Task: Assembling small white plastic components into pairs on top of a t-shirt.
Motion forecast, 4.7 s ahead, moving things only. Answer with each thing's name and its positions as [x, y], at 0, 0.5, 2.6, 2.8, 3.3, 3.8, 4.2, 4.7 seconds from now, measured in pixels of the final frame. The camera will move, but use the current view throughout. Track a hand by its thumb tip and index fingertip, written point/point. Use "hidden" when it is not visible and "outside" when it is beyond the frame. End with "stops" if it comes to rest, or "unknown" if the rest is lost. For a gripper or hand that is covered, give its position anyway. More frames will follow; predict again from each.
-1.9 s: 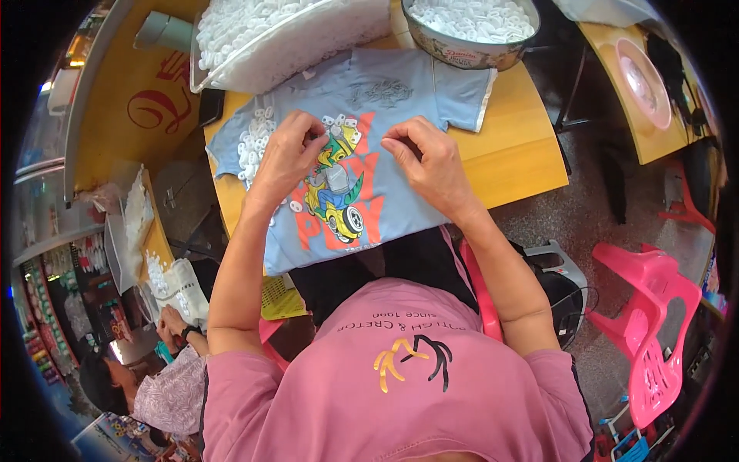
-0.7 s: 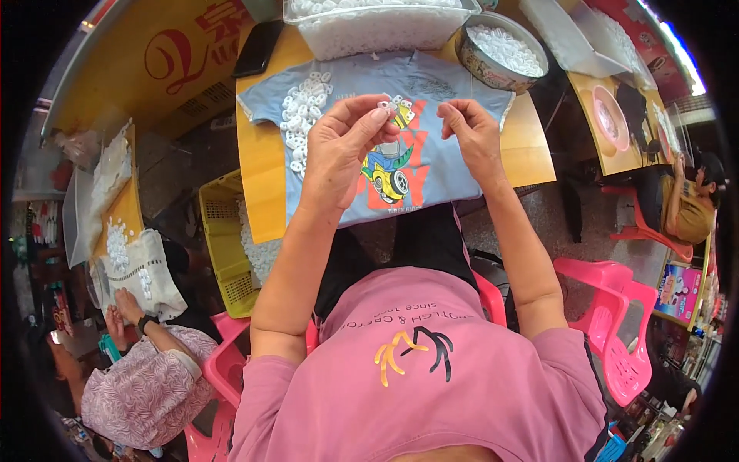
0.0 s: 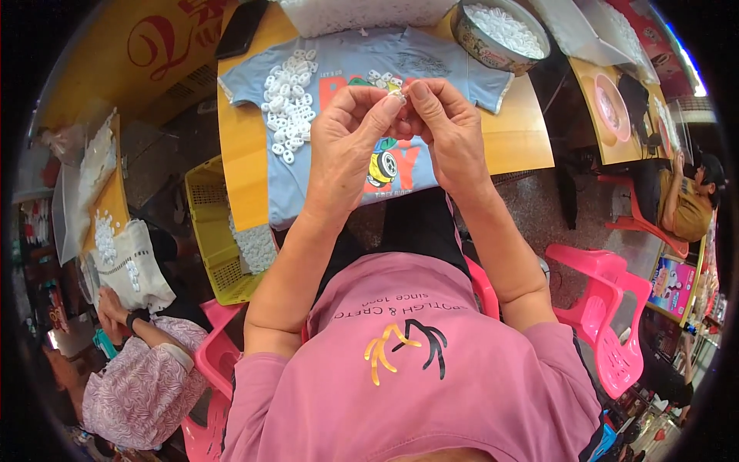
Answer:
small white plastic cord-lock insert: [397, 95] [397, 96] [409, 128] [406, 130] [382, 146] [310, 174] [277, 175] [333, 135]
white oval two-hole cord-lock shell: hidden hidden hidden hidden hidden [325, 144] [325, 147] [354, 124]
left hand: [392, 98]/[392, 97] [399, 103]/[393, 105] [407, 131]/[406, 132] [405, 134]/[402, 134] [379, 150]/[378, 149] [310, 179]/[311, 178] [275, 179]/[275, 176] [328, 142]/[330, 139]
right hand: [420, 89]/[403, 90] [416, 92]/[405, 97] [418, 133]/[429, 129] [414, 130]/[416, 132] [394, 148]/[398, 145] [351, 135]/[354, 134] [329, 148]/[330, 140] [368, 120]/[348, 104]

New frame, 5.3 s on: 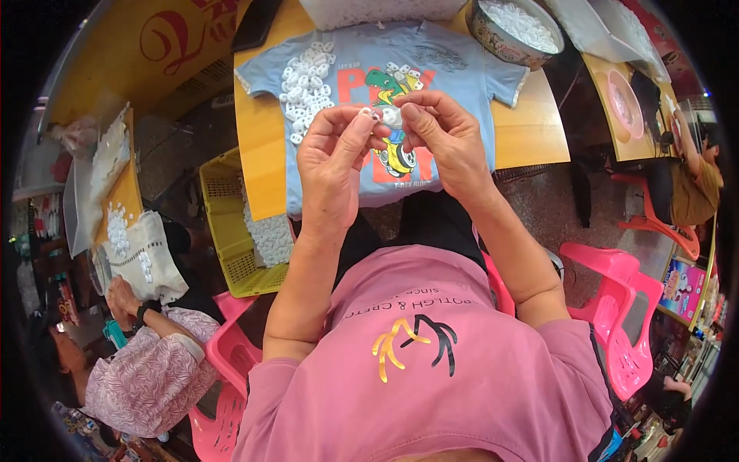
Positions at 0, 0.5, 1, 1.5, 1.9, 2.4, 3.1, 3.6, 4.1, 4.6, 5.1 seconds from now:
small white plastic cord-lock insert: [367, 112] [317, 120] [293, 136] [287, 122] [284, 146] [305, 147] [304, 154] [303, 156] [306, 153] [292, 134] [308, 129]
white oval two-hole cord-lock shell: [391, 115] [394, 187] hidden hidden hidden hidden hidden hidden hidden hidden [388, 178]
left hand: [362, 119]/[365, 111] [312, 125]/[313, 123] [291, 142]/[291, 137] [283, 132]/[281, 128] [282, 151]/[278, 146] [303, 156]/[295, 144] [305, 163]/[295, 145] [306, 166]/[296, 143] [307, 161]/[298, 149] [293, 139]/[291, 135] [304, 131]/[306, 130]
right hand: [409, 110]/[396, 101] [400, 162]/[399, 153] [416, 199]/[418, 189] [379, 214]/[371, 206] [403, 205]/[389, 203] [480, 176]/[462, 189] [483, 172]/[465, 184] [416, 210]/[402, 212] [361, 227]/[351, 221] [366, 206]/[361, 192] [400, 176]/[378, 160]

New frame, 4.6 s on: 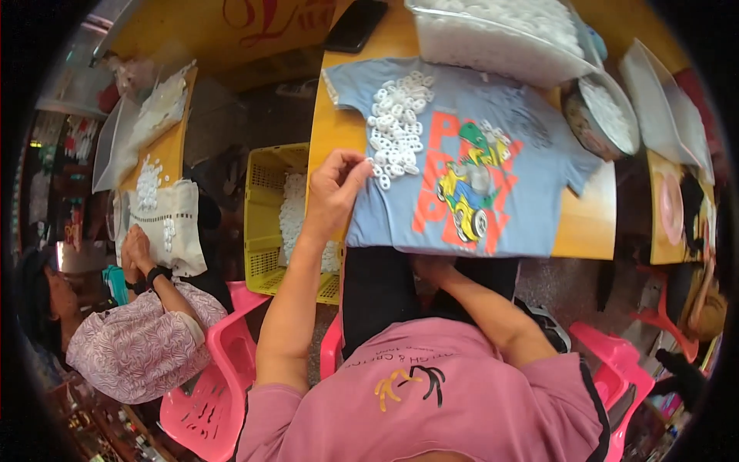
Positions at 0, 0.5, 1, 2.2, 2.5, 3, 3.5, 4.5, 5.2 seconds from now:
small white plastic cord-lock insert: [369, 161] [397, 169] [459, 250] [484, 213] [491, 217] [490, 217] [491, 218] hidden hidden
white oval two-hole cord-lock shell: hidden [462, 240] [479, 244] [510, 201] [510, 210] [504, 211] [496, 215] [425, 246] [268, 225]
left hand: [369, 166]/[367, 161] [394, 171]/[394, 168] [456, 259]/[458, 246] [481, 215]/[481, 212] [489, 220]/[485, 217] [490, 222]/[485, 219] [490, 226]/[485, 222] [417, 261]/[455, 244] [280, 225]/[268, 207]
right hand: [410, 244]/[409, 229] [474, 247]/[456, 222] [494, 254]/[479, 228] [514, 207]/[512, 184] [521, 214]/[512, 191] [517, 218]/[507, 197] [506, 225]/[499, 203] [441, 256]/[449, 185] [528, 158]/[530, 152]

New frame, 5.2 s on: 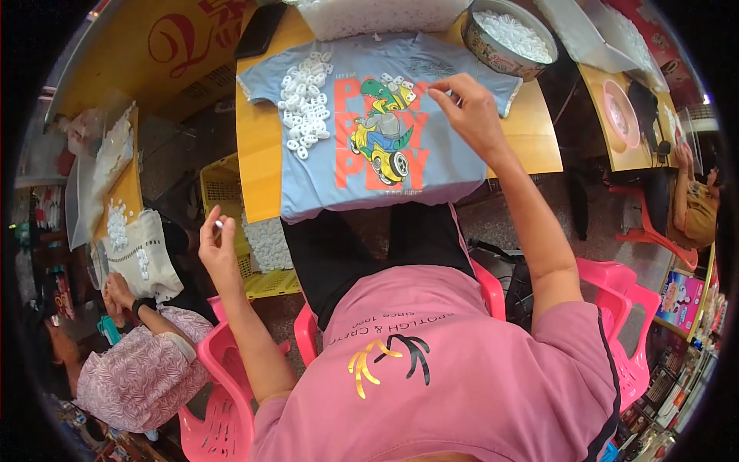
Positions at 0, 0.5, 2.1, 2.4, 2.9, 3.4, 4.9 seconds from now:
small white plastic cord-lock insert: hidden hidden [386, 128] [385, 125] [383, 128] [379, 126] [417, 133]
left hand: [228, 221]/[216, 209] [243, 217]/[233, 202] [385, 133]/[385, 129] [384, 129]/[382, 125] [383, 132]/[381, 127] [380, 130]/[378, 127] [414, 136]/[414, 128]
right hand: [434, 94]/[436, 88] [410, 82]/[412, 77] [446, 84]/[448, 81] [445, 80]/[447, 77] [443, 84]/[445, 84] [436, 83]/[437, 79] [417, 129]/[414, 129]

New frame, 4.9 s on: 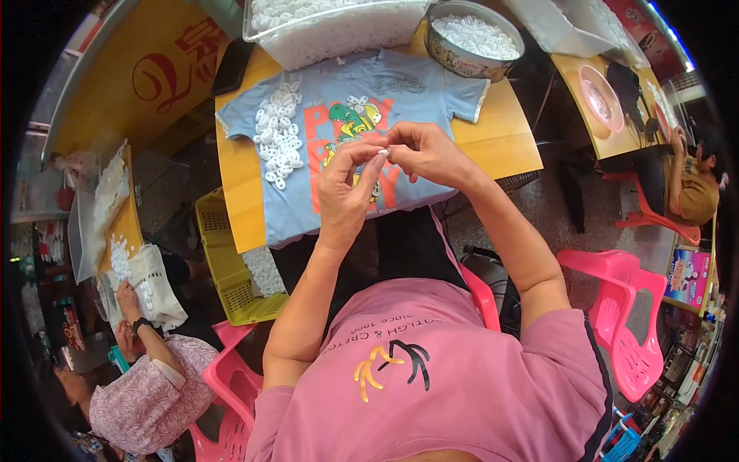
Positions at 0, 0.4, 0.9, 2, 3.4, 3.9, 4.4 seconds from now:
small white plastic cord-lock insert: [383, 152] [367, 148] [359, 145] [363, 150] [361, 152] [366, 162] [369, 162]
left hand: [380, 157]/[379, 148] [366, 152]/[365, 145] [354, 147]/[357, 141] [363, 156]/[361, 152] [362, 158]/[360, 157] [366, 168]/[365, 164] [369, 168]/[370, 165]
right hand: [384, 148]/[383, 148] [379, 144]/[379, 139] [386, 143]/[382, 141] [377, 141]/[377, 149] [369, 148]/[373, 150] [381, 160]/[385, 155] [382, 165]/[386, 163]

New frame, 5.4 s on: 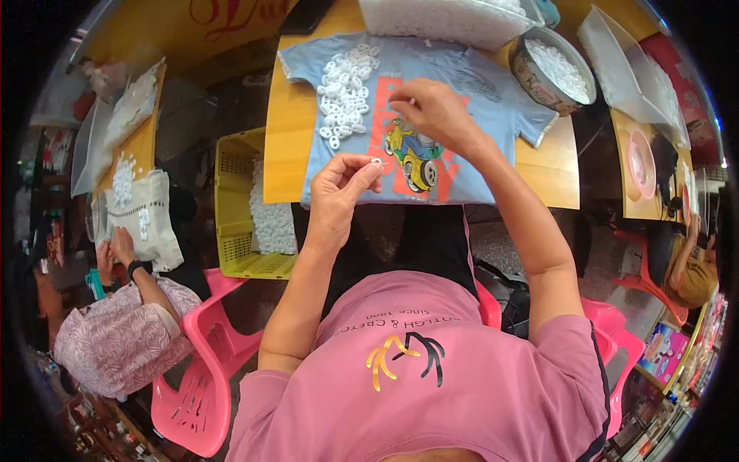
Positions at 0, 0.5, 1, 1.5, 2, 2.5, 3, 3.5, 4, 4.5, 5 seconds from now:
small white plastic cord-lock insert: [376, 162] [355, 167] [367, 140] [383, 132] [390, 130] [389, 130] [388, 131] [395, 137] hidden hidden hidden
white oval two-hole cord-lock shell: hidden [366, 105] [380, 111] [400, 120] [409, 121] [405, 121] [398, 126] [400, 132] [389, 156] [366, 173] [249, 183]
left hand: [374, 166]/[373, 163] [352, 173]/[353, 168] [364, 145]/[364, 143] [383, 137]/[382, 133] [391, 137]/[389, 133] [389, 137]/[387, 132] [388, 136]/[386, 133] [393, 145]/[394, 139] [383, 158]/[399, 142] [364, 181]/[393, 166] [252, 187]/[255, 157]
right hand: [397, 103]/[398, 96] [368, 110]/[367, 99] [393, 114]/[388, 102] [414, 123]/[403, 117] [421, 131]/[414, 119] [415, 131]/[412, 116] [410, 135]/[406, 123] [411, 139]/[407, 130] [408, 157]/[404, 109] [381, 179]/[383, 119] [450, 122]/[447, 113]

